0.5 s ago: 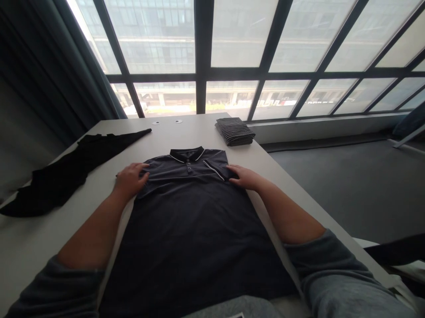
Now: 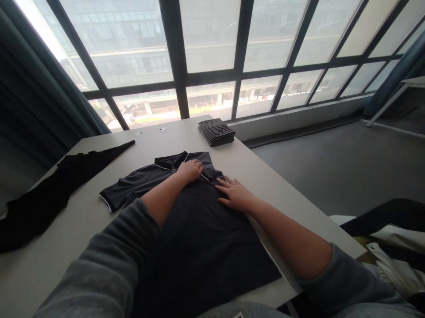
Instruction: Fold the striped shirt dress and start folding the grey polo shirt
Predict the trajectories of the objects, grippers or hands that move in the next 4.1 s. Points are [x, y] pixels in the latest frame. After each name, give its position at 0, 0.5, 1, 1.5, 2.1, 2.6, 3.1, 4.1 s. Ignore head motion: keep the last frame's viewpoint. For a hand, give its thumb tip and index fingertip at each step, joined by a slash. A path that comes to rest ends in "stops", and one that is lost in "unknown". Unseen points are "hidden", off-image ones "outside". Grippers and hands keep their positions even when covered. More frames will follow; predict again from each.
dark grey polo shirt: [194, 223] [198, 223] [198, 222] [198, 222] [198, 222] [190, 218] [179, 224] [173, 221]
left hand: [204, 168]/[204, 166] [209, 159]/[203, 153] [207, 157]/[200, 155] [206, 154]/[197, 151] [205, 156]/[197, 152] [180, 169]/[175, 162] [115, 192]/[105, 187] [114, 188]/[104, 182]
right hand: [219, 197]/[215, 184] [215, 217]/[212, 196] [216, 219]/[212, 197] [216, 226]/[211, 201] [217, 227]/[211, 202] [218, 227]/[211, 202] [208, 213]/[203, 202] [145, 174]/[149, 165]

